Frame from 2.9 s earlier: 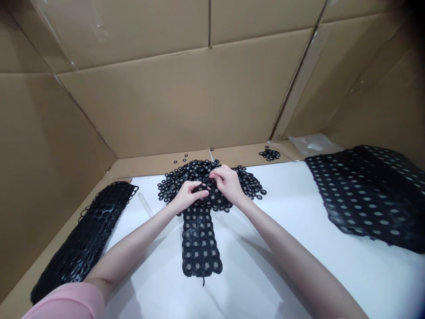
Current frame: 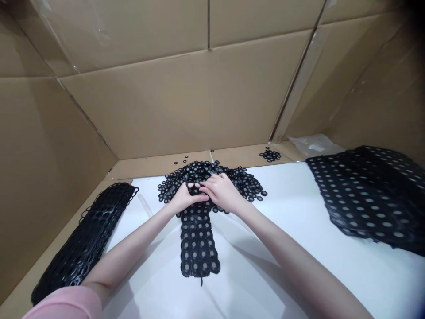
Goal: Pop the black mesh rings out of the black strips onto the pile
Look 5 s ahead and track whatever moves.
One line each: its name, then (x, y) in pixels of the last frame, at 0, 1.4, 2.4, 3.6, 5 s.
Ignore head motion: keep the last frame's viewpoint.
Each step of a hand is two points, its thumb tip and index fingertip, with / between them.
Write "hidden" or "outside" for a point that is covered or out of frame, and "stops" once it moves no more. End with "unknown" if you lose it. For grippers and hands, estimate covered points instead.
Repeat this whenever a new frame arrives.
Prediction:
black perforated ring strip: (198, 229) (194, 224) (195, 221) (192, 223) (193, 224)
left hand: (209, 199)/(205, 195) (202, 196)/(200, 194) (206, 195)/(206, 192) (198, 193)/(201, 186) (199, 191)/(189, 199)
right hand: (201, 188)/(201, 189) (201, 187)/(199, 191) (212, 175)/(214, 185) (212, 164)/(208, 166) (191, 182)/(191, 188)

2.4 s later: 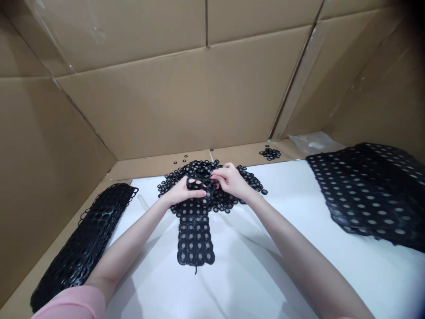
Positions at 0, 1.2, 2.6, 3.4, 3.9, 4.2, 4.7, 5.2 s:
left hand: (206, 195)/(206, 191) (198, 192)/(201, 186) (199, 191)/(189, 199) (200, 197)/(198, 201) (198, 190)/(200, 189) (200, 198)/(202, 197) (199, 192)/(200, 189) (200, 196)/(199, 194)
right hand: (212, 175)/(213, 184) (212, 164)/(208, 166) (191, 182)/(191, 188) (216, 162)/(213, 169) (196, 183)/(195, 185) (218, 162)/(213, 166) (207, 170)/(202, 167) (198, 183)/(197, 181)

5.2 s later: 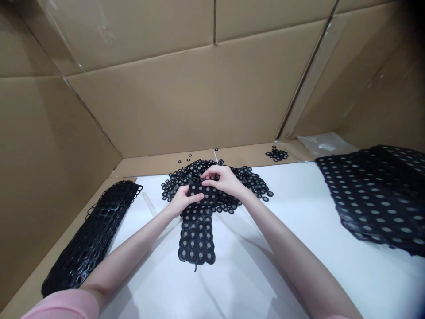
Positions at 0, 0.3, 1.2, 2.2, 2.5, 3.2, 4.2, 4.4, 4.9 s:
right hand: (202, 183)/(201, 180) (201, 183)/(200, 181) (200, 181)/(199, 186) (199, 186)/(196, 186) (200, 183)/(196, 186) (202, 177)/(199, 184) (211, 167)/(207, 162) (209, 166)/(204, 161) (202, 178)/(200, 174)

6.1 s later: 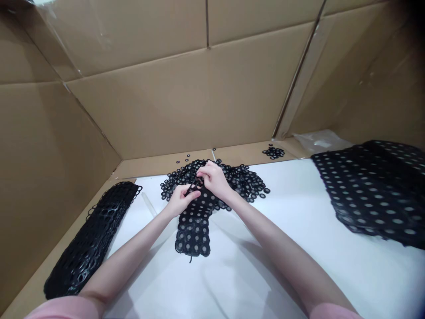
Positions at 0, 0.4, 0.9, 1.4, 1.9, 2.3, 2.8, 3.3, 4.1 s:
left hand: (201, 194)/(202, 195) (200, 197)/(202, 192) (196, 196)/(195, 187) (200, 193)/(198, 189) (201, 196)/(199, 190) (198, 193)/(199, 187) (199, 194)/(197, 191) (199, 195)/(195, 192) (200, 196)/(195, 194)
right hand: (204, 171)/(199, 178) (212, 165)/(208, 161) (199, 182)/(199, 181) (196, 188)/(197, 184) (199, 180)/(195, 187) (197, 191)/(197, 186) (197, 185)/(200, 190) (199, 180)/(199, 185) (216, 163)/(211, 163)

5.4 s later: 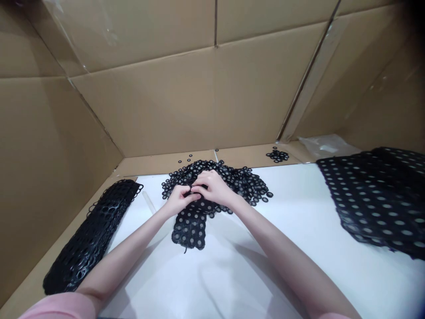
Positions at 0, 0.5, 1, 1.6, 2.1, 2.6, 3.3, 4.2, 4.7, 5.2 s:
left hand: (201, 196)/(195, 200) (200, 195)/(195, 200) (203, 201)/(203, 199) (203, 203)/(200, 199) (199, 196)/(196, 191) (202, 198)/(197, 201) (198, 199)/(200, 194) (198, 197)/(197, 193) (201, 197)/(195, 198) (202, 202)/(193, 201)
right hand: (191, 188)/(194, 191) (198, 181)/(195, 188) (227, 155)/(220, 162) (218, 161)/(217, 161) (195, 191)/(198, 183) (198, 187)/(197, 190) (199, 190)/(195, 191) (199, 186)/(195, 190) (195, 188)/(195, 188) (220, 159)/(217, 162)

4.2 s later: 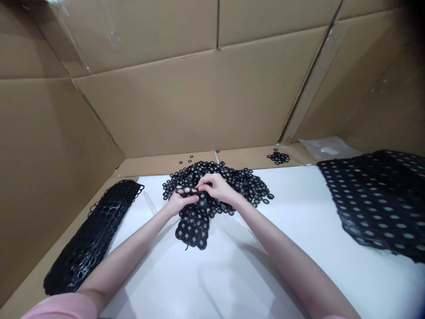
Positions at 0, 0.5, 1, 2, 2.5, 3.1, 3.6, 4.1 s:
black perforated ring strip: (194, 217) (195, 218) (193, 222) (193, 218) (199, 221) (228, 209) (226, 213) (225, 217)
small black ring: hidden hidden hidden hidden (155, 226) (195, 178) hidden hidden
left hand: (199, 198)/(198, 194) (202, 198)/(196, 199) (203, 203)/(194, 202) (203, 206)/(206, 192) (156, 228)/(160, 217) (195, 184)/(195, 179) (216, 208)/(215, 202) (222, 212)/(223, 209)
right hand: (200, 187)/(196, 191) (196, 189)/(196, 189) (221, 160)/(218, 164) (201, 199)/(202, 190) (206, 197)/(208, 190) (239, 183)/(238, 182) (236, 191)/(229, 189) (231, 197)/(236, 199)

